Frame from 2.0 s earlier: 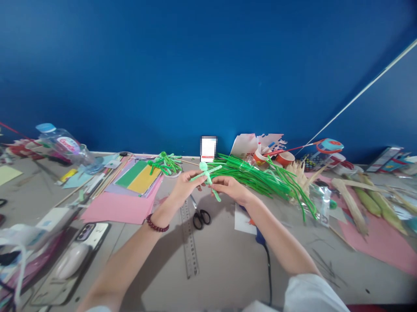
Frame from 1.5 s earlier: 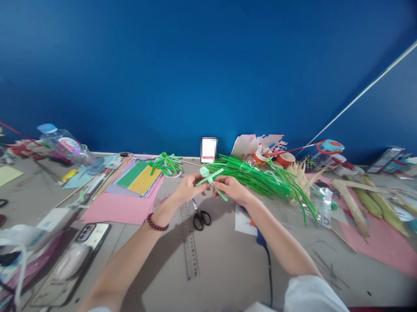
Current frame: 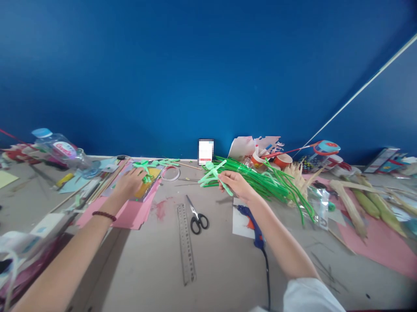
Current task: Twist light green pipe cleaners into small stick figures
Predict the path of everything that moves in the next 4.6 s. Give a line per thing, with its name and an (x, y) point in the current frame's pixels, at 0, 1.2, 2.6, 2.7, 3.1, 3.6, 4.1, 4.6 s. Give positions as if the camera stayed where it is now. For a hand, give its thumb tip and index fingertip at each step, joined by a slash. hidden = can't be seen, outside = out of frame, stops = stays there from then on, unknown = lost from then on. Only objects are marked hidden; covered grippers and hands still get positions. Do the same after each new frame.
light green pipe cleaner figure with long arms: (216, 175) (217, 174) (221, 171) (221, 171) (225, 169) stops
small pale green pipe cleaner figure: (167, 163) (167, 163) hidden hidden (179, 164) (192, 168) (196, 168) (197, 170)
grass green pipe cleaner figure: (154, 163) hidden (161, 174) stops
right hand: (218, 176)/(220, 181) (220, 174)/(222, 181) (223, 171)/(225, 179) (224, 171)/(226, 179) (227, 169)/(229, 176) stops

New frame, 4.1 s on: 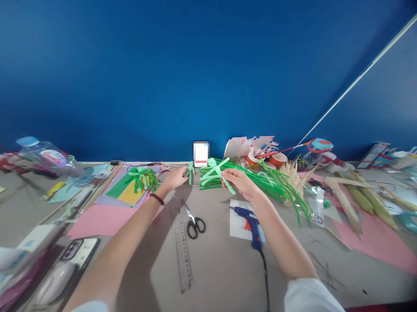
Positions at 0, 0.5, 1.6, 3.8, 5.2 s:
grass green pipe cleaner figure: (152, 179) (152, 179) (180, 168) (181, 172) (181, 172)
dark green pipe cleaner figure: (139, 179) (139, 179) (139, 179) (134, 170) hidden
left hand: (186, 178)/(189, 171) (173, 170)/(172, 168) (176, 166)/(175, 159) (138, 175)/(132, 164) unknown

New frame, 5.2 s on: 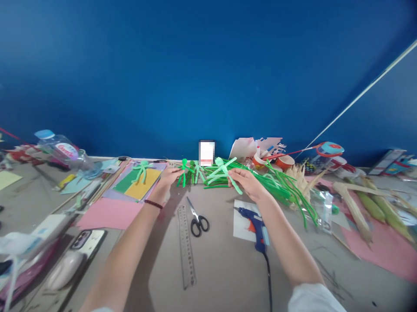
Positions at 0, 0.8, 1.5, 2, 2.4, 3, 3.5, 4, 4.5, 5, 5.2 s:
light green pipe cleaner figure with long arms: (225, 172) (226, 169) (216, 176) (215, 175) (214, 174) (213, 173) (208, 168) (211, 167) (213, 170) (218, 172) (224, 168)
right hand: (229, 172)/(230, 179) (230, 170)/(231, 178) (221, 175)/(220, 182) (216, 181)/(219, 183) (217, 179)/(218, 182) (216, 180)/(215, 186) (218, 180)/(216, 183) (217, 179)/(213, 181) (218, 176)/(216, 177) (218, 177)/(217, 177) (222, 173)/(223, 175)

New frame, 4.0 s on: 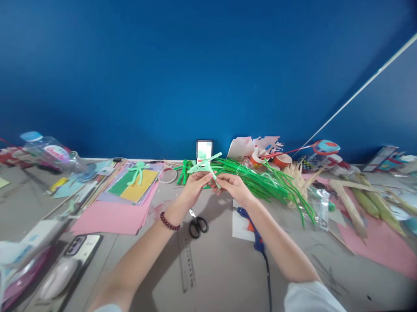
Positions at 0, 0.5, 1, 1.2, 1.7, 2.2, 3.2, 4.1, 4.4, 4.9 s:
light green pipe cleaner figure with long arms: (209, 168) (211, 171) (217, 173) (222, 169) (231, 173) (232, 168) (235, 167) (241, 173) stops
left hand: (213, 175)/(216, 178) (215, 176)/(212, 180) (217, 176)/(219, 185) (222, 182)/(222, 184) (216, 179)/(218, 174) (215, 179)/(216, 173) (215, 181)/(220, 176) (218, 183)/(218, 180) (218, 184)/(218, 184) (216, 182)/(216, 180)
right hand: (216, 180)/(212, 182) (217, 177)/(214, 178) (216, 178)/(215, 177) (221, 174)/(221, 175) (222, 173)/(220, 173) (227, 170)/(227, 172) (227, 170)/(224, 171) (219, 182)/(219, 180) (219, 183)/(219, 181) (218, 180)/(218, 178)

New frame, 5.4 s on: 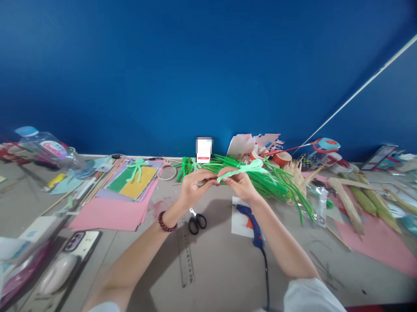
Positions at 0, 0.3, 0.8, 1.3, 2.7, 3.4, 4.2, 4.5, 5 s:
light green pipe cleaner figure with long arms: (242, 170) (244, 171) (242, 166) (236, 168) (244, 173) (241, 171) (232, 165) stops
left hand: (218, 182)/(219, 180) (219, 183)/(220, 182) (218, 182)/(220, 181) (217, 183)/(216, 182) (216, 182)/(217, 176) (215, 178)/(217, 172) (220, 184)/(219, 177) (218, 180)/(220, 180) (218, 181)/(219, 177)
right hand: (223, 178)/(219, 178) (222, 179)/(219, 178) (223, 176)/(221, 176) (219, 181)/(217, 182) (219, 178)/(219, 176) (225, 170)/(224, 168) (222, 172)/(220, 172) (224, 169)/(220, 171) (224, 169)/(226, 177)

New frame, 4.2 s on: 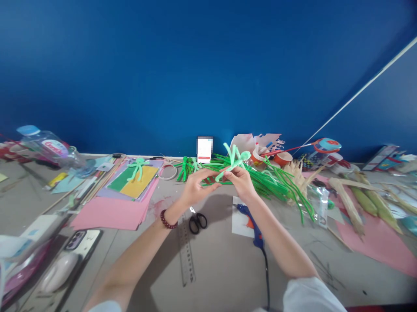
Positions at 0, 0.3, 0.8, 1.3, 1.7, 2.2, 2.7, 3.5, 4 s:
light green pipe cleaner figure with long arms: (233, 165) (234, 164) (234, 162) (228, 160) (220, 159) (225, 160) (238, 166) (221, 165) (215, 172)
left hand: (221, 184)/(220, 176) (218, 179)/(221, 179) (219, 181)/(219, 176) (218, 182)/(221, 180) (217, 182)/(221, 184) (217, 181)/(220, 183) (218, 183)/(221, 188) (217, 174)/(218, 179) (212, 174)/(214, 170)
right hand: (223, 171)/(221, 172) (225, 169)/(221, 170) (225, 168)/(227, 177) (224, 169)/(220, 172) (221, 173)/(217, 174) (224, 176)/(218, 175) (225, 183)/(223, 182) (225, 181)/(222, 188) (220, 184)/(220, 193)

